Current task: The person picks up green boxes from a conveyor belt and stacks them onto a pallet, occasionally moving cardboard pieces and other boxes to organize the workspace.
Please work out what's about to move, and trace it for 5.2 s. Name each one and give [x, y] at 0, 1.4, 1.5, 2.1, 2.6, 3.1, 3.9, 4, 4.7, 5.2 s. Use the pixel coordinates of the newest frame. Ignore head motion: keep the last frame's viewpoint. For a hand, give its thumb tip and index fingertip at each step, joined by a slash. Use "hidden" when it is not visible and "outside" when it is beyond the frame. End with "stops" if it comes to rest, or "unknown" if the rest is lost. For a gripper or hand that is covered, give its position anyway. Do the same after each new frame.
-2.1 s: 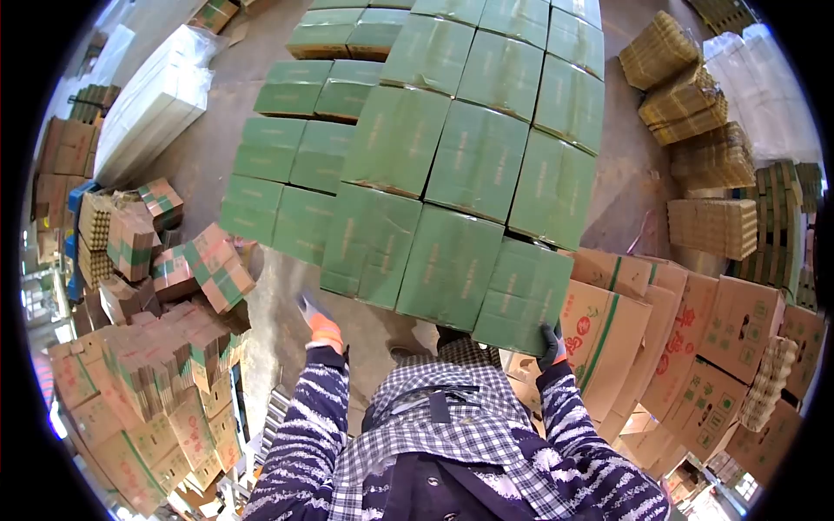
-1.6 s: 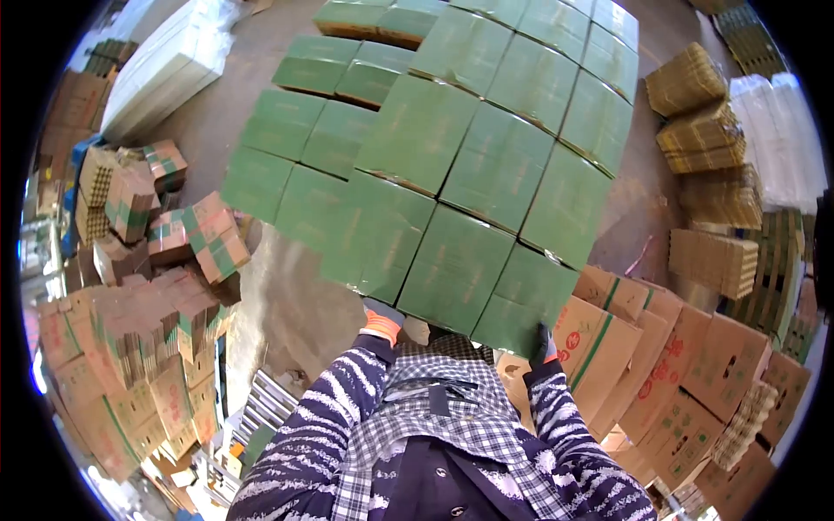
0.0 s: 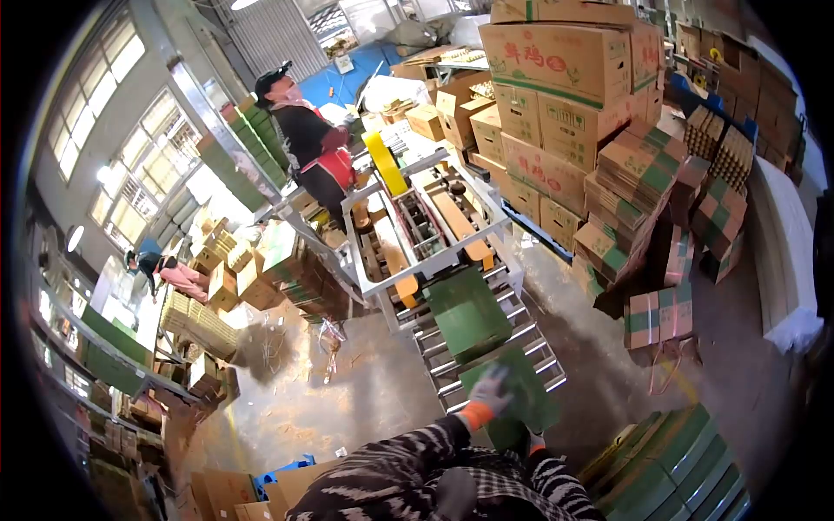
green box: [511, 391] [778, 411] [776, 428] hidden hidden hidden hidden hidden hidden hidden
green box: hidden hidden hidden hidden hidden hidden [510, 392] [544, 404] [705, 463] hidden
green box: hidden hidden hidden hidden hidden hidden [523, 338] [523, 338] [505, 393] [701, 508]
left hand: [512, 395]/[505, 367] [777, 385]/[770, 396] [779, 400]/[772, 408] unknown
right hand: [525, 428]/[528, 421] [736, 494]/[733, 494] [733, 497]/[729, 499] unknown

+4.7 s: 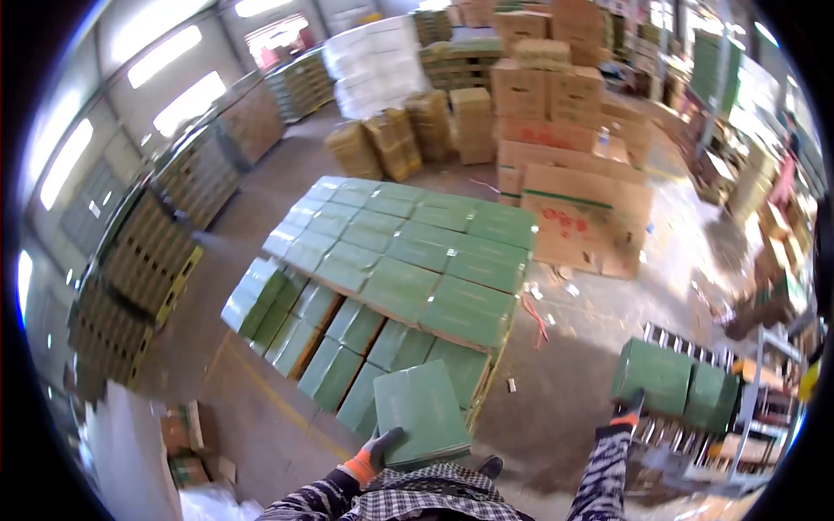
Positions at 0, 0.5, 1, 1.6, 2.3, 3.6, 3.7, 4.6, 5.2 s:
green box: [420, 412] [313, 383] [246, 338] [263, 333] stops
green box: [654, 376] [385, 362] [279, 305] [281, 296] stops
green box: [713, 396] [713, 396] [713, 396] [713, 396] [713, 396] [691, 405] [693, 401] [518, 378] [445, 441]
left hand: [395, 434]/[397, 426] [301, 399]/[306, 390] [242, 355]/[247, 354] [254, 348]/[264, 347] [272, 393]/[282, 398] [471, 430]/[465, 415] [474, 430]/[467, 416] [515, 443]/[508, 417] [461, 476]/[442, 458]
right hand: [641, 395]/[637, 388] [423, 362]/[430, 347] [291, 290]/[298, 288] [288, 319]/[289, 303] [391, 385]/[404, 366] [689, 412]/[683, 407] [695, 406]/[688, 400] [599, 424]/[593, 407] [698, 414]/[687, 420]

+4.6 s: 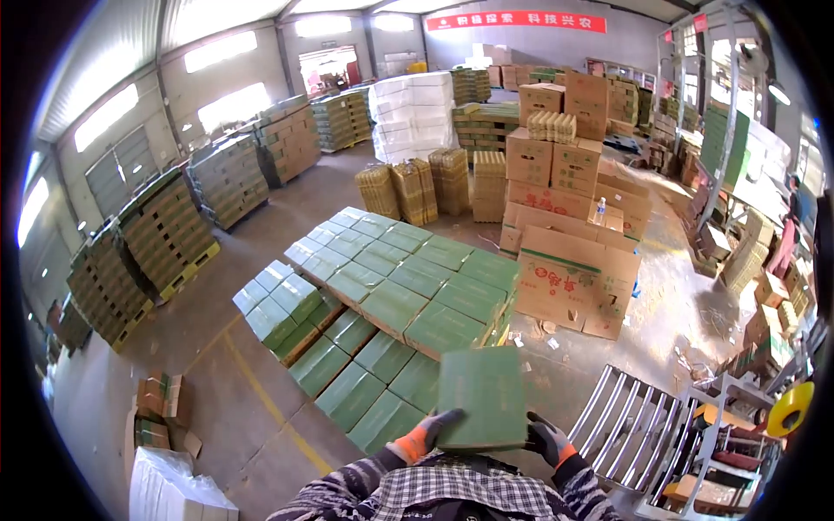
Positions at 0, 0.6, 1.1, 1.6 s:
green box: [481, 397] [439, 434] [454, 417] [461, 407]
green box: hidden hidden [684, 447] [666, 440]
left hand: [458, 425]/[459, 407] [410, 452]/[397, 438] [410, 439]/[388, 424] [414, 432]/[394, 420]
right hand: [537, 426]/[535, 415] [657, 457]/[648, 464] [648, 465]/[659, 468] [648, 447]/[636, 455]

